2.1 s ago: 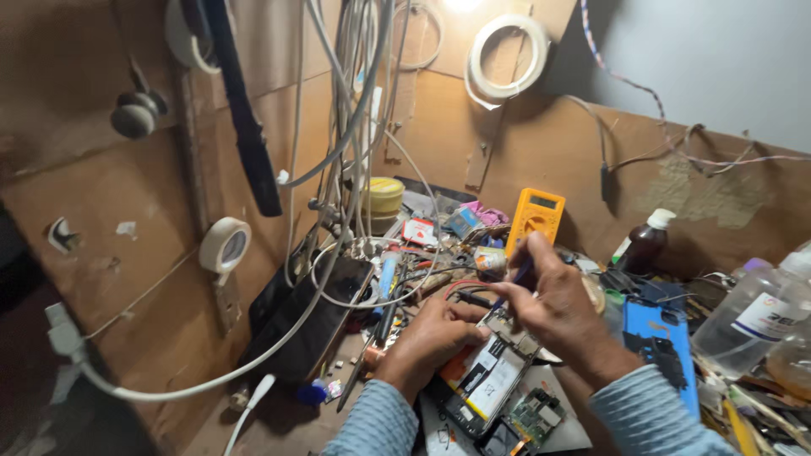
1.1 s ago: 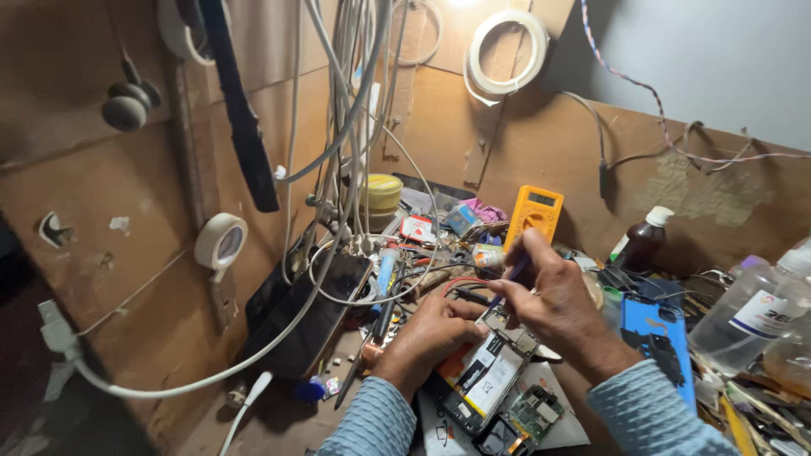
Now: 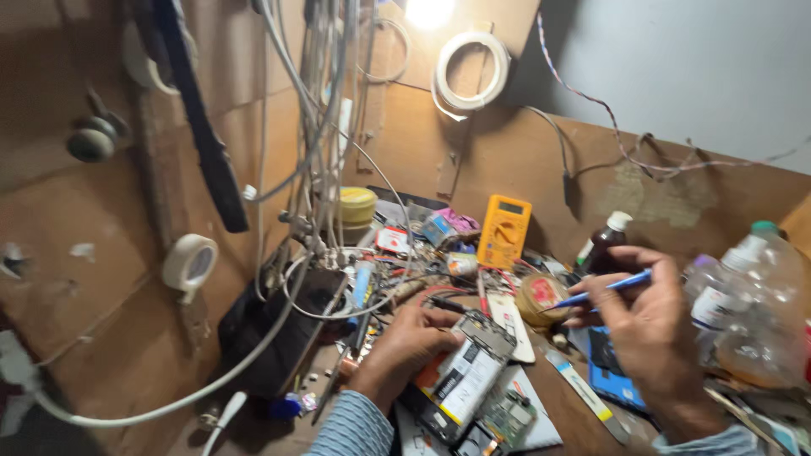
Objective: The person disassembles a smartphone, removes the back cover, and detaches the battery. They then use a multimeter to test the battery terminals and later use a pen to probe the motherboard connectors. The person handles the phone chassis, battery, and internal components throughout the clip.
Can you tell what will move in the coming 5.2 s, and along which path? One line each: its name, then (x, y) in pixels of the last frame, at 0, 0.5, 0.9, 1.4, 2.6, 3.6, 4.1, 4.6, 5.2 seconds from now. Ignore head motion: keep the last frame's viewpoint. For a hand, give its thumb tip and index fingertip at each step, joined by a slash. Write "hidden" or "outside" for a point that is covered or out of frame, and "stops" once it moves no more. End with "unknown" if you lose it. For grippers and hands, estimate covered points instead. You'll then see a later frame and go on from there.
blue precision screwdriver: (601, 290) (656, 365) (634, 366) (600, 372) (545, 339) (543, 340) (535, 340) (536, 338) (550, 340)
right hand: (593, 277)/(612, 251) (632, 365)/(645, 364) (614, 373)/(627, 365) (578, 375)/(597, 374) (529, 341)/(532, 333) (528, 352)/(537, 342) (529, 351)/(536, 337) (529, 348)/(537, 342) (532, 346)/(545, 346)

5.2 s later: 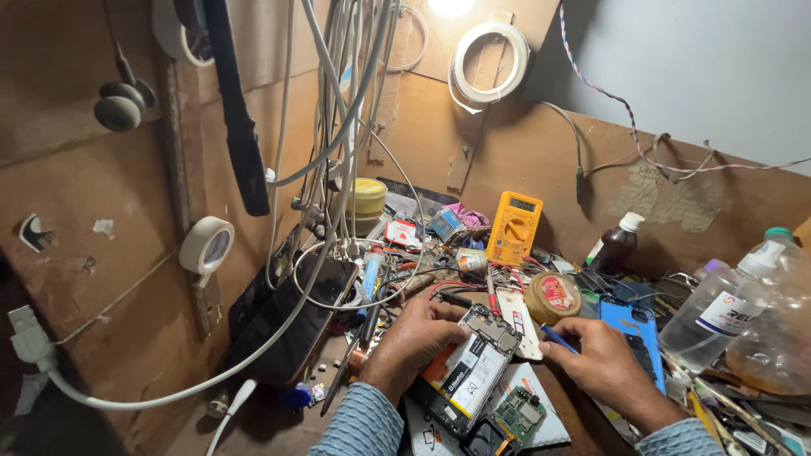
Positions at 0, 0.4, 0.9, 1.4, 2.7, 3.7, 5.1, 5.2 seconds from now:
blue precision screwdriver: (558, 339) (546, 336) (546, 336) (548, 338) (545, 337) (593, 380) (522, 302) (514, 302)
left hand: (467, 334)/(471, 321) (466, 337)/(471, 323) (469, 335)/(475, 325) (468, 335)/(475, 324) (468, 335)/(473, 322) (463, 335)/(469, 308) (471, 344)/(475, 300) (478, 344)/(484, 323)
right hand: (539, 345)/(551, 345) (527, 352)/(549, 351) (534, 343)/(550, 349) (532, 340)/(543, 344) (532, 343)/(548, 347) (572, 386)/(578, 382) (506, 313)/(500, 318) (502, 314)/(498, 314)

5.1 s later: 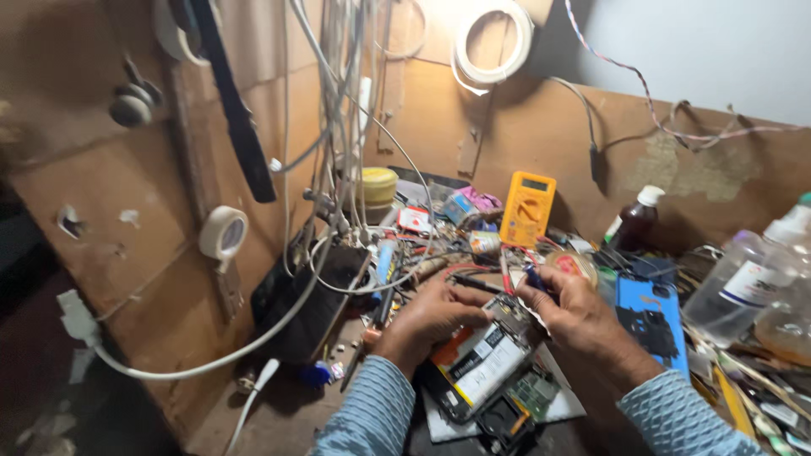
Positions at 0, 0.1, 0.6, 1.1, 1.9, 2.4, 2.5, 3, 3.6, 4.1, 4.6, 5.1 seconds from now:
blue precision screwdriver: (535, 280) (527, 281) (518, 284) (512, 287) (524, 285) (546, 250) (539, 251) (528, 267) (527, 271) (529, 273) (529, 272) (521, 273)
left hand: (485, 322)/(488, 280) (492, 322)/(498, 303) (492, 325)/(506, 303) (493, 326)/(504, 306) (494, 324)/(502, 310) stops
right hand: (519, 291)/(514, 296) (516, 292)/(512, 293) (506, 295)/(510, 292) (502, 299)/(507, 291) (504, 293)/(509, 288) (548, 246)/(539, 249) (541, 250)/(537, 249) (530, 264)/(542, 232) (528, 267)/(538, 238) (531, 268)/(541, 239) (530, 270)/(541, 239) (516, 265)/(533, 246)

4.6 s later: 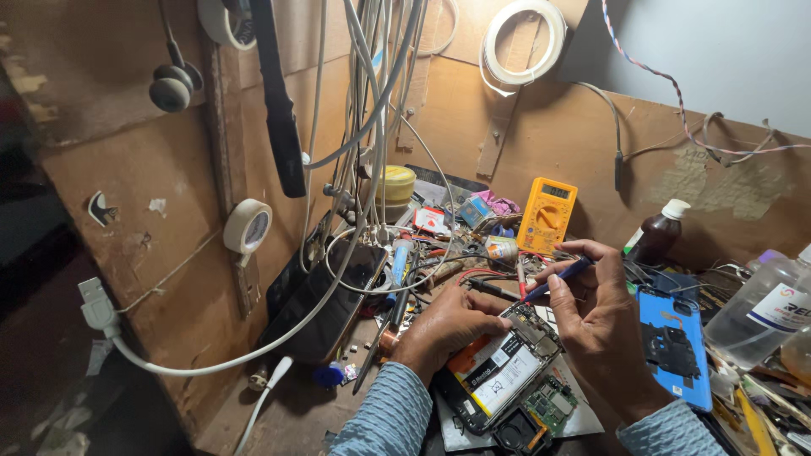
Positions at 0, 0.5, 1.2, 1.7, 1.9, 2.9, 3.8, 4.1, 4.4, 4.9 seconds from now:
blue precision screwdriver: (550, 281) (545, 283) (537, 277) (539, 273) (536, 275) (542, 274) (544, 276) (543, 276) (545, 275) (569, 274)
left hand: (508, 331)/(513, 319) (506, 332)/(513, 321) (508, 327)/(514, 316) (504, 327)/(510, 292) (508, 328)/(515, 316) (504, 329)/(513, 296) (503, 326)/(511, 299) (501, 326)/(504, 300) (505, 328)/(513, 314) (508, 324)/(509, 314)
right hand: (551, 280)/(564, 248) (536, 274)/(556, 255) (522, 271)/(540, 259) (520, 268)/(545, 254) (522, 274)/(539, 254) (519, 274)/(543, 264) (524, 273)/(548, 260) (524, 273)/(546, 257) (525, 270)/(548, 256) (560, 265)/(578, 254)

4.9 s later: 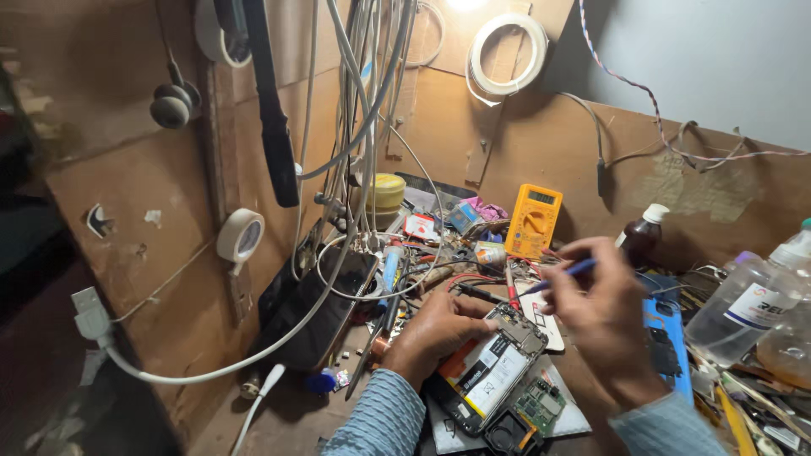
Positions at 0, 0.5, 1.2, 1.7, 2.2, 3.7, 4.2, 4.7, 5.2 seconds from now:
opened smartphone with exposed battery: (485, 370) (483, 361) (490, 335) (493, 307) (510, 303) (517, 321) (512, 318) stops
blue precision screwdriver: (551, 280) (626, 365) (613, 391) stops
left hand: (498, 328)/(499, 318) (482, 301)/(485, 284) (482, 305)/(486, 290) (475, 285)/(463, 269) (475, 259)/(473, 242) (483, 275)/(488, 269) (493, 273)/(478, 274) (482, 272)/(478, 265) (482, 283)/(485, 284)
right hand: (547, 269)/(564, 259) (608, 354)/(619, 342) (599, 361)/(608, 348) (479, 355)/(519, 293) (560, 341)/(538, 314) (540, 349)/(533, 327) (526, 322)/(526, 303) (517, 320)/(516, 306) (516, 320)/(513, 307)

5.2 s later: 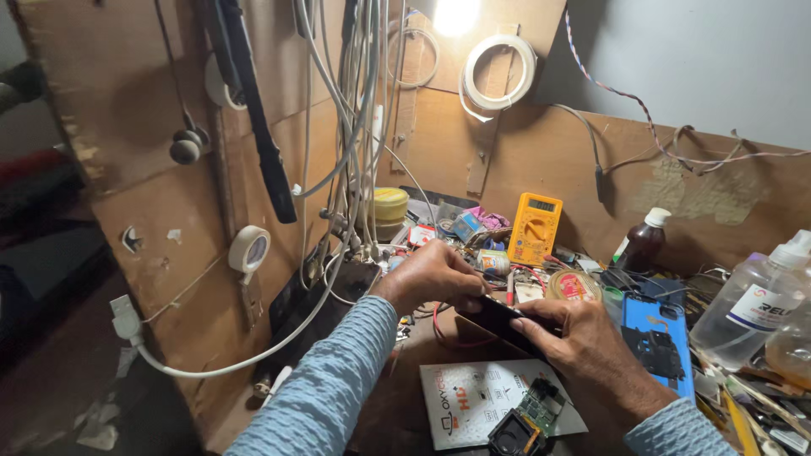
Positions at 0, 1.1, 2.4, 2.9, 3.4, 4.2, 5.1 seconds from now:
opened smartphone with exposed battery: (511, 324) (508, 326) (528, 334) stops
right hand: (515, 324)/(514, 311) (517, 325)/(517, 314) (510, 305)/(524, 317) (511, 300)/(523, 315) stops

